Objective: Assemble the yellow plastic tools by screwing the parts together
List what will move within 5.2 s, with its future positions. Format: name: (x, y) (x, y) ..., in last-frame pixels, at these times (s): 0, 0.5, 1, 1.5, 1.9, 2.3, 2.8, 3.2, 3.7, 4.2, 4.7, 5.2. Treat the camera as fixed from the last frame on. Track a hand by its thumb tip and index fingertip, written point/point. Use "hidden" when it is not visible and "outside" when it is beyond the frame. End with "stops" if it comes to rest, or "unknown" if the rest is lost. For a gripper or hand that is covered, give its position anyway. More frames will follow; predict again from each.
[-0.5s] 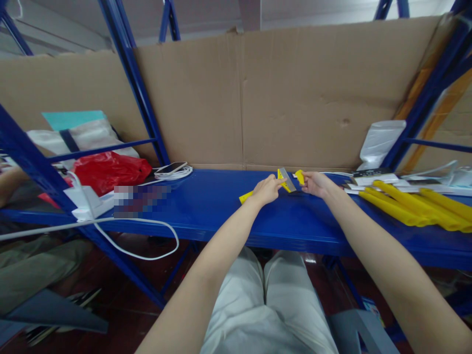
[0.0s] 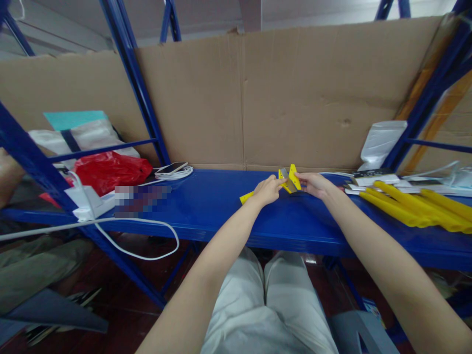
yellow plastic clamp plate: (294, 177) (288, 180) (287, 182) (287, 183) (286, 184) (284, 183) (287, 180) (287, 183) (288, 189) stops
metal scraper blade: (288, 182) hidden hidden hidden hidden hidden (291, 176) (293, 182) (292, 188) stops
left hand: (280, 186)/(286, 180) (280, 188)/(286, 185) (286, 182)/(283, 187) (285, 184)/(283, 177) (278, 184)/(285, 183) (275, 181)/(281, 181) (278, 188)/(287, 179) (278, 191)/(286, 182) (278, 195)/(287, 187) stops
right hand: (293, 175)/(292, 174) (288, 179)/(284, 177) (285, 181)/(284, 179) (286, 181)/(288, 178) (284, 183)/(285, 180) (284, 185)/(283, 184) (287, 182)/(286, 179) (322, 180)/(316, 174) (316, 184)/(312, 182) (313, 183)/(312, 184) (311, 186)/(316, 186) (301, 177)/(303, 179)

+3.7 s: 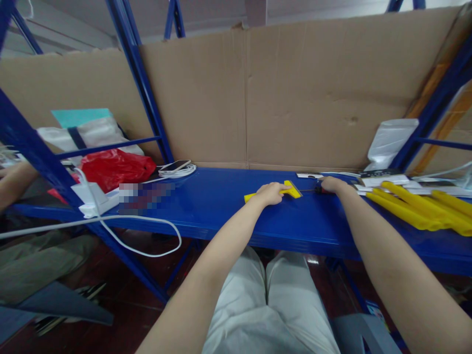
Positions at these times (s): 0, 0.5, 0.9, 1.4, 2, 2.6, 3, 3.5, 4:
yellow plastic clamp plate: (291, 189) (291, 189) (292, 189) (293, 189) (295, 188) (292, 180) (287, 178) stops
metal scraper blade: (296, 188) (296, 189) (297, 189) (299, 189) (301, 190) (294, 179) (289, 173) hidden hidden
left hand: (281, 194)/(290, 186) (282, 195)/(291, 187) (282, 195)/(291, 187) (282, 195)/(292, 187) (284, 193)/(294, 186) (282, 187)/(290, 178) (279, 186)/(284, 170) (276, 186)/(281, 173) (277, 188)/(283, 174)
right hand: (320, 184)/(316, 181) (318, 182)/(316, 184) (315, 186)/(320, 186) (306, 176)/(307, 178) (292, 180)/(293, 181) (290, 173)/(289, 172) (286, 181)/(290, 184) (285, 180)/(287, 182) (304, 171)/(300, 172)

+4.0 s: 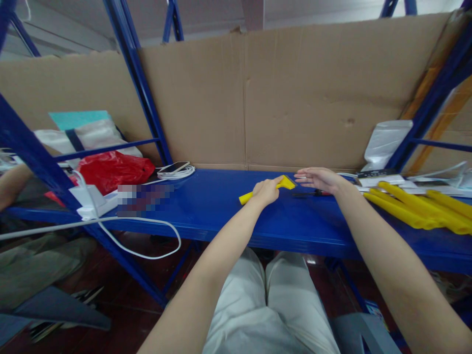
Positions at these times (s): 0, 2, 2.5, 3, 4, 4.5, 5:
yellow plastic scraper handle: (250, 196) (249, 196) (249, 196) (250, 196) (250, 196) (264, 191) (265, 197)
yellow plastic clamp plate: (286, 182) (287, 182) (287, 182) (288, 182) (287, 181) (269, 156) (275, 172)
metal scraper blade: hidden (293, 180) (293, 180) (293, 181) (293, 179) (269, 150) (275, 168)
left hand: (276, 189)/(282, 175) (276, 189)/(283, 176) (276, 189)/(283, 176) (276, 189)/(283, 176) (277, 188)/(284, 174) (275, 170)/(276, 165) (276, 182)/(275, 179)
right hand: (302, 172)/(298, 173) (322, 183)/(319, 181) unknown

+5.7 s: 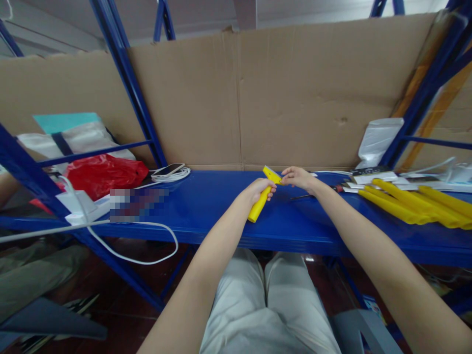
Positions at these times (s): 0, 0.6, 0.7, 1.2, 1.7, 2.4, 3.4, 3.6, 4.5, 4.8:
red and black screwdriver: (310, 195) (310, 195) (310, 195) (310, 195) (321, 192) (305, 191) (289, 187) (291, 183) (307, 167) (315, 165)
right hand: (281, 182)/(282, 174) (280, 180)/(281, 175) (280, 179)/(281, 174) (290, 182)/(290, 175) (334, 185)/(330, 189) (316, 187)/(311, 191) (299, 192)/(297, 194) (298, 187)/(297, 188) (316, 148)/(321, 155) (328, 143)/(334, 150)

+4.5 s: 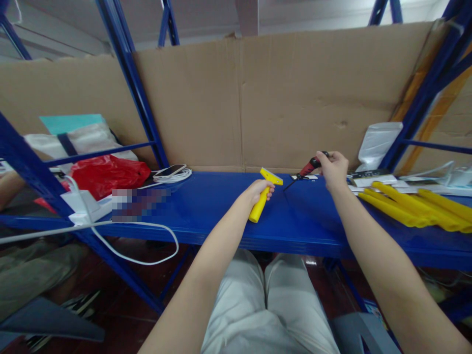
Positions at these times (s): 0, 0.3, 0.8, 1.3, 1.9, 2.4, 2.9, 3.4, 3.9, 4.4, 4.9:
yellow plastic clamp plate: (271, 177) (268, 178) (267, 177) (269, 178) (271, 179) (271, 178) (270, 178) (266, 180) (263, 179) stops
red and black screwdriver: (308, 169) (315, 168) (317, 164) (315, 164) (312, 165) (314, 165) (313, 165) (304, 166) (301, 168) (301, 167) (300, 164)
right hand: (316, 151)/(321, 157) (329, 146)/(334, 153) (337, 145)/(343, 153) (338, 142)/(341, 155) (332, 142)/(337, 156) (335, 143)/(339, 156) (334, 143)/(338, 157) (322, 150)/(321, 152) (319, 156)/(315, 154) (319, 149)/(321, 155) (318, 148)/(322, 157)

